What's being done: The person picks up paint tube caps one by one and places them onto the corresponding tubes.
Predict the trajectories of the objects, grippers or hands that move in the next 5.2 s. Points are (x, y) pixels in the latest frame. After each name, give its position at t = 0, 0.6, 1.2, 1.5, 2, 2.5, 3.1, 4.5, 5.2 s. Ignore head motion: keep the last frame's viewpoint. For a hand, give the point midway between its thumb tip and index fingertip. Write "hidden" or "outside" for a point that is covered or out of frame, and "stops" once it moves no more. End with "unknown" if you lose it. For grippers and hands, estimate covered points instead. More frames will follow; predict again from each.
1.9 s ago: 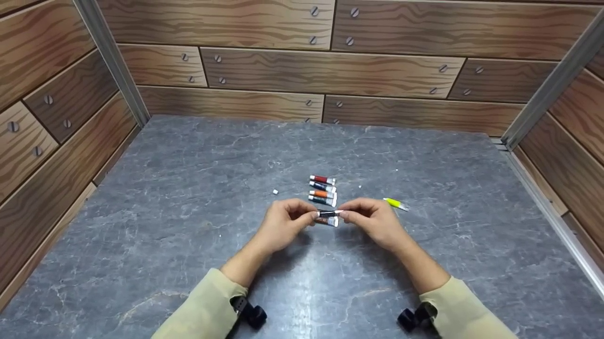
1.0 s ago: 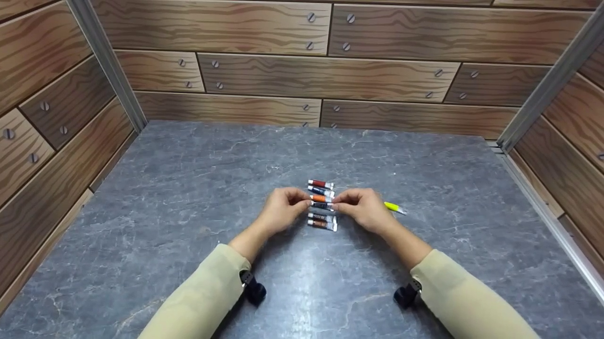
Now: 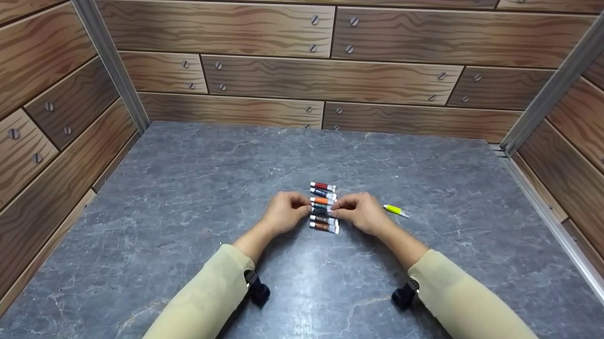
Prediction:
yellow paint tube: (395, 210) (395, 210) (395, 210) (395, 210) (391, 207) (393, 209) (392, 212) (381, 207) (358, 213)
small white tube cap: (276, 198) (276, 198) (276, 198) (276, 198) (276, 198) (276, 198) (275, 199) (281, 194) (307, 211)
left hand: (320, 211) (320, 211) (308, 199) (296, 191) (287, 190) (286, 195) (288, 201) (294, 199) (317, 215)
right hand: (339, 215) (342, 214) (376, 201) (392, 203) (396, 209) (395, 213) (394, 215) (383, 211) (363, 218)

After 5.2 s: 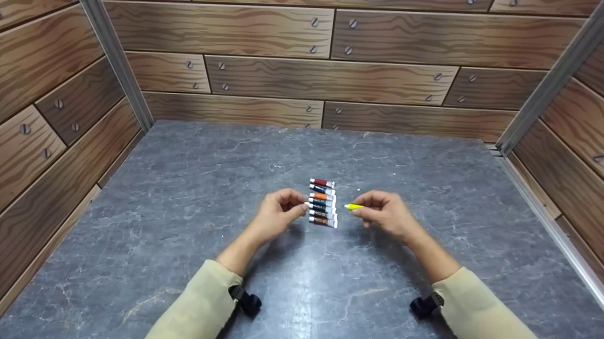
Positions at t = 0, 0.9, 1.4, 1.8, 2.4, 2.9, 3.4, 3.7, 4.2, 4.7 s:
yellow paint tube: (356, 207) (342, 213) (336, 215) stops
small white tube cap: (307, 204) (319, 212) (322, 214) stops
left hand: (316, 209) (328, 218) stops
right hand: (360, 213) (351, 215) (348, 217) stops

